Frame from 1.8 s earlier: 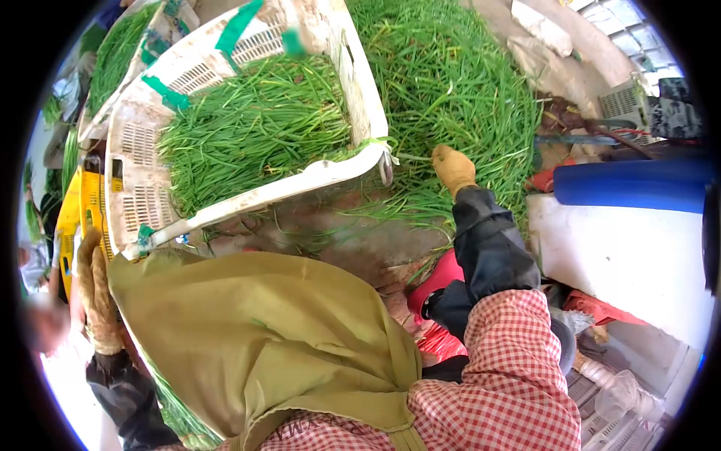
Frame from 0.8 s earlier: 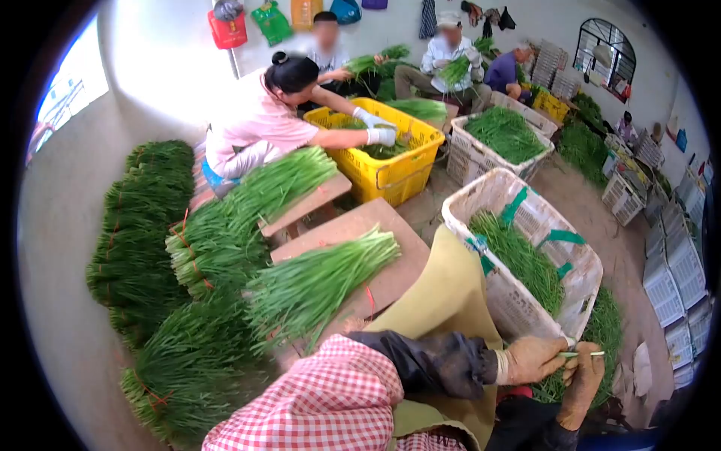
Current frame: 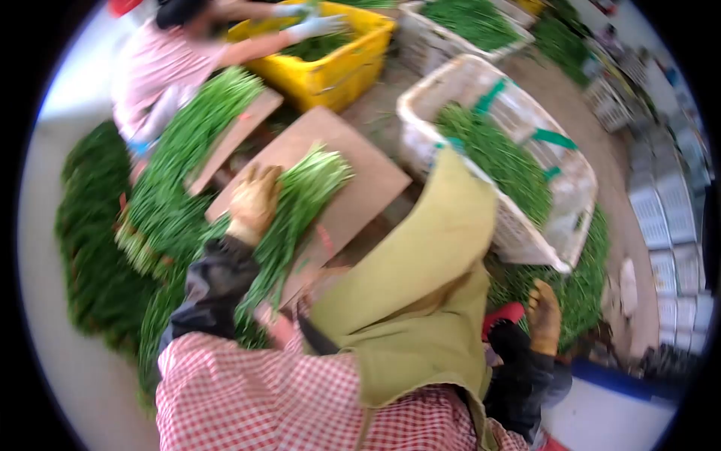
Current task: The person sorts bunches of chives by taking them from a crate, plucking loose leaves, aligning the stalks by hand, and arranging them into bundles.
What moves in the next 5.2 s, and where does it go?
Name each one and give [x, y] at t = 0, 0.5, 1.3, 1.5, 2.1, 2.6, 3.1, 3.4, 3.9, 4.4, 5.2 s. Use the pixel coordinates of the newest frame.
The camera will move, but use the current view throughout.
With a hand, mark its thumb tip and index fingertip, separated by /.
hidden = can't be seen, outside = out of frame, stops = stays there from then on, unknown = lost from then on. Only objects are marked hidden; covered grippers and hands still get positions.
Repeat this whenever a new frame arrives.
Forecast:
white plastic crate with green tape: [499, 161] [511, 158] [471, 186] [473, 185] [502, 180] [504, 188] [501, 193] [496, 195] [494, 194] [488, 192] [482, 192]
bunch of chives: hidden hidden hidden hidden hidden hidden [507, 213] [509, 212] [509, 202] [509, 224] [509, 229]
left hand: [279, 188]/[273, 168] [431, 109]/[425, 86] [418, 100]/[405, 87] [411, 101]/[398, 86] [504, 151]/[520, 134] [491, 227]/[516, 213] [496, 218]/[508, 215] [502, 214]/[515, 207] [500, 207]/[505, 189] [501, 230]/[515, 219] [502, 240]/[514, 227]
right hand: [548, 290]/[542, 284] [557, 226]/[552, 226] [439, 170]/[442, 157] [448, 175]/[444, 161] [572, 246]/[571, 246] [575, 248]/[572, 246] stops

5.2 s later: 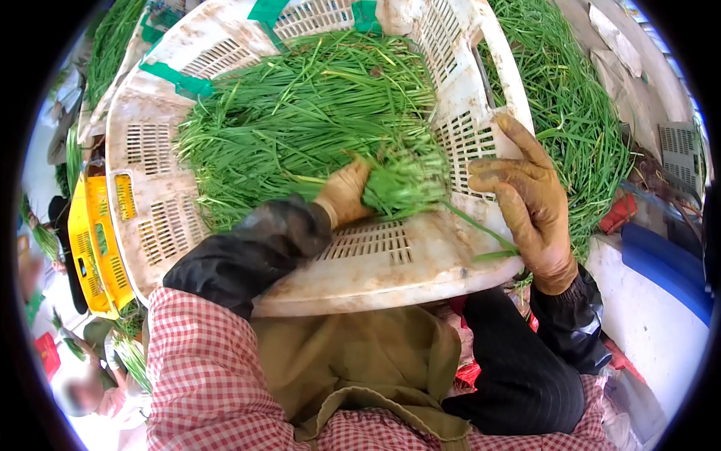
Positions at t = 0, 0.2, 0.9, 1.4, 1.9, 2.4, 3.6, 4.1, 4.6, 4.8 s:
white plastic crate with green tape: [315, 144] [317, 145] [261, 128] stops
bunch of chives: [372, 183] [378, 181] [336, 151] [341, 156] [346, 143] [319, 131] hidden outside outside outside
left hand: [376, 209]/[377, 169] [368, 203]/[373, 174] [328, 182]/[330, 143] [335, 186]/[329, 144] [345, 178]/[329, 132] [343, 160]/[306, 108] [191, 426]/[182, 413] [138, 402]/[143, 387] outside [308, 425]/[425, 438]
right hand: [501, 188]/[484, 183] [501, 189]/[485, 184] [405, 201]/[405, 191] [392, 133]/[391, 136] [386, 65]/[361, 80] [354, 56]/[321, 80] unknown

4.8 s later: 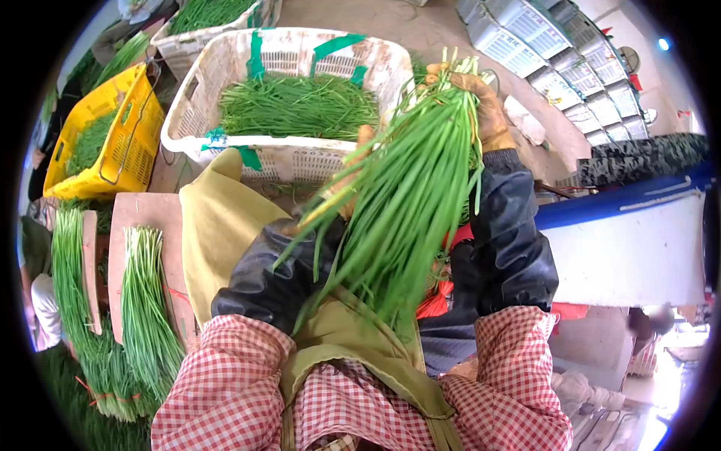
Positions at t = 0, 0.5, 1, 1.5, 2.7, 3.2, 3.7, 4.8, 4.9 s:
bunch of chives: [406, 186] [353, 171] [355, 174] [357, 189] [343, 183] [341, 184] [362, 164] [435, 259] [466, 244]
left hand: [355, 125]/[402, 129] [347, 179]/[358, 183] [353, 189]/[362, 195] [363, 217]/[369, 214] [343, 180]/[360, 184] [342, 181]/[357, 186] [363, 201]/[369, 193] [345, 232]/[357, 240] [377, 234]/[388, 246]
right hand: [459, 77]/[432, 72] [360, 81]/[354, 87] [425, 123]/[419, 121] [405, 182]/[360, 186] [379, 269]/[368, 260] [381, 188]/[363, 188] [347, 229]/[354, 201] [453, 260]/[456, 260] [486, 239]/[488, 239]

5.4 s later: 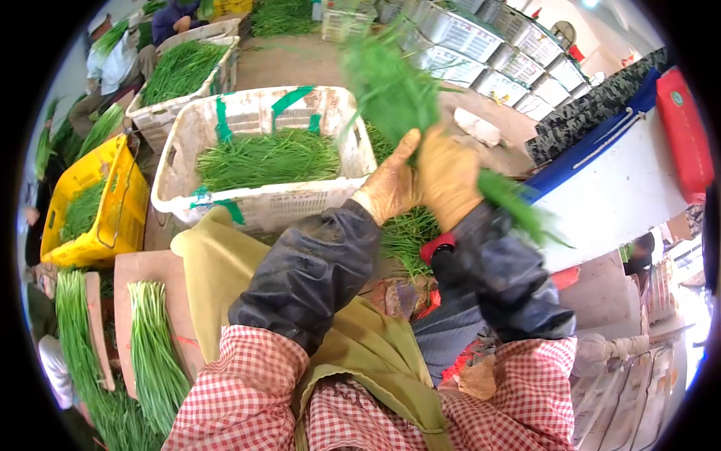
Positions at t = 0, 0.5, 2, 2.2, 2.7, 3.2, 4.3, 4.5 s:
bunch of chives: [422, 124] [317, 228] [351, 128] [314, 170] [256, 252] [255, 251] [248, 247] [245, 243]
left hand: [409, 135]/[442, 156] [323, 233]/[333, 234] [322, 120]/[338, 103] [300, 163]/[350, 142] [196, 309]/[210, 267] [199, 311]/[208, 274] [206, 306]/[193, 269] [204, 304]/[190, 271]
right hand: [434, 150]/[438, 150] [331, 276]/[331, 249] [353, 229]/[319, 219] [390, 189]/[339, 171] [351, 197]/[347, 203] [333, 200]/[330, 212] [288, 256]/[292, 271] [323, 238]/[325, 249]

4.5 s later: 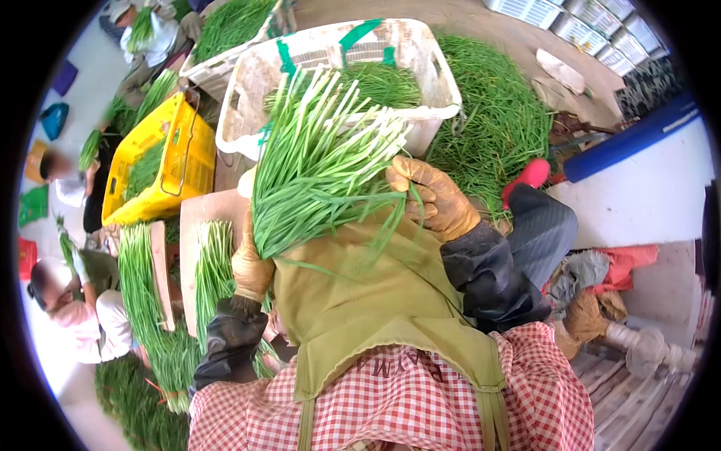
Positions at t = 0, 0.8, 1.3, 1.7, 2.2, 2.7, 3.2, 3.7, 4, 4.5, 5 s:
bunch of chives: [315, 175] [345, 168] [398, 136] [311, 202] [306, 201] [317, 205] [318, 207] [326, 224] [345, 213] stops
left hand: [269, 240]/[254, 207] [271, 183]/[293, 128] [310, 182]/[306, 182] [271, 279]/[273, 290] [275, 280]/[281, 281] [278, 277]/[276, 253] [286, 275]/[280, 248] [292, 287]/[279, 244] [300, 285]/[282, 238] [297, 282]/[287, 239] [307, 283]/[276, 241]
right hand: [401, 166]/[403, 178] [404, 162]/[398, 166] [423, 169]/[408, 166] [494, 139]/[492, 146] [483, 130]/[483, 135] [366, 162]/[362, 161] [493, 135]/[493, 128] [338, 189]/[345, 180] [417, 140]/[412, 139] [475, 130]/[472, 136] [345, 284]/[356, 289]

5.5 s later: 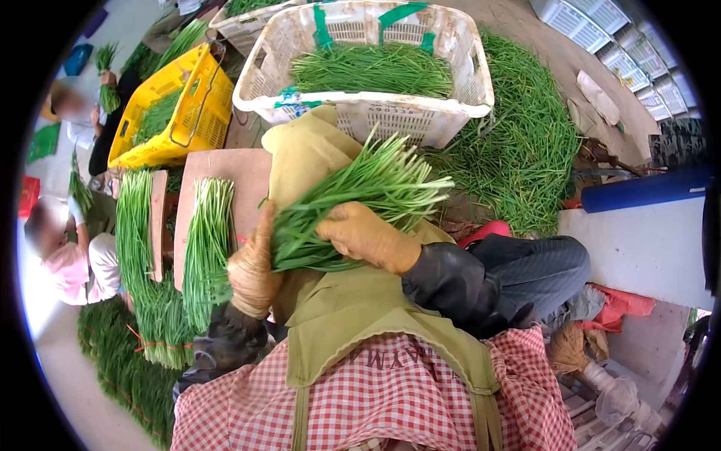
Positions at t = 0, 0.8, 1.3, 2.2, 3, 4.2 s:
bunch of chives: [351, 205] [346, 189] [346, 186] [343, 189] [342, 198] [341, 195]
right hand: [318, 226]/[325, 239] [307, 243]/[323, 246] [487, 98]/[455, 116] [468, 122]/[460, 130] [385, 125]/[397, 116] [374, 117]/[398, 135]

